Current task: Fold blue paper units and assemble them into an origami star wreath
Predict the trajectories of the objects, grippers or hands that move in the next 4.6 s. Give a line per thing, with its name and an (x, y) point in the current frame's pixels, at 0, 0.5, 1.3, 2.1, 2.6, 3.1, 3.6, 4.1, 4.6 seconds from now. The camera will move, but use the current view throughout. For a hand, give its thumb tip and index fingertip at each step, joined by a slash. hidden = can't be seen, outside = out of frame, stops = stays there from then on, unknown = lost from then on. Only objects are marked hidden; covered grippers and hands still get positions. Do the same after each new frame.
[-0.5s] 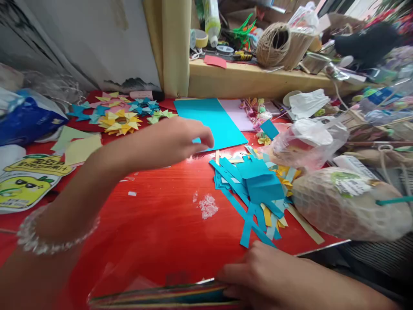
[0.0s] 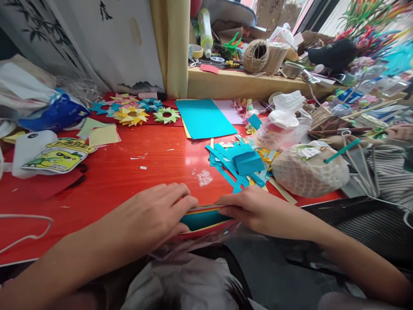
pack of colored paper in clear plastic sleeve: (201, 220) (205, 225) (204, 228) (191, 221) (186, 222) (189, 227) (199, 227) stops
left hand: (182, 219)/(191, 211) (185, 230)/(198, 217) (188, 215)/(188, 223) (193, 208)/(193, 215) (194, 207)/(191, 218) (197, 210)/(196, 222) (194, 227)/(197, 208) (192, 228)/(197, 215) (192, 231)/(196, 216)
right hand: (223, 210)/(228, 221) (219, 208)/(229, 219) (216, 213)/(230, 222) (213, 208)/(215, 217) (214, 210)/(214, 217) (210, 220)/(210, 228) (206, 211)/(209, 223) (205, 208)/(222, 216) (205, 209)/(218, 218)

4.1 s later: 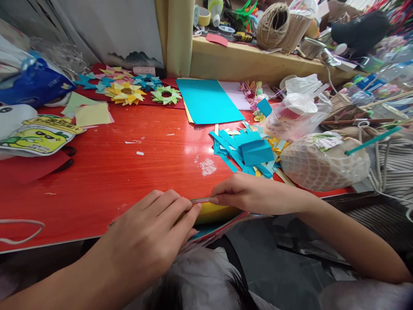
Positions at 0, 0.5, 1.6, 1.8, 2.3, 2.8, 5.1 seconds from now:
pack of colored paper in clear plastic sleeve: (205, 219) (205, 220) (203, 221) (203, 221) (202, 223) (203, 224) (193, 218)
left hand: (197, 223)/(203, 208) (197, 227)/(201, 209) (193, 229)/(199, 212) (193, 227)/(199, 211) (183, 223)/(184, 232) (184, 222)/(185, 230) unknown
right hand: (212, 200)/(231, 210) (211, 201)/(225, 211) (208, 204)/(224, 212) (207, 205)/(225, 213) (210, 205)/(228, 210) (210, 205)/(223, 218) (223, 212)/(223, 213)

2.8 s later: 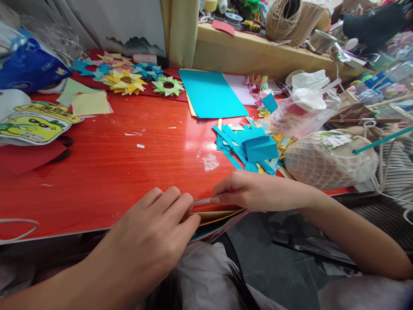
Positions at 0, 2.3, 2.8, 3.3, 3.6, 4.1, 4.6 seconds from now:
pack of colored paper in clear plastic sleeve: (206, 220) (196, 214) (197, 212) (224, 200) (216, 227) (206, 234) (205, 233)
bright yellow paper sheet: (216, 214) hidden (225, 93) (223, 97) stops
right hand: (214, 201)/(227, 214) (228, 208)/(226, 209) (234, 209)/(228, 210) (231, 198)/(214, 197) (224, 207)/(207, 201) (219, 212)/(211, 209) (218, 211)/(208, 209)

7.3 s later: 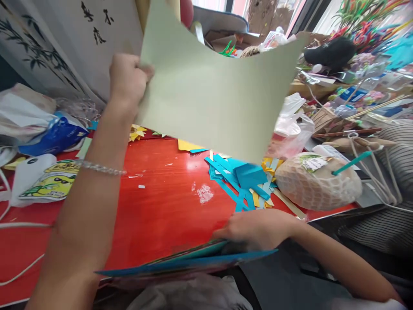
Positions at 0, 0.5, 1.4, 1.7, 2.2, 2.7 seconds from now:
pack of colored paper in clear plastic sleeve: (206, 257) (200, 258) (198, 280) (197, 293) (197, 290) (198, 288)

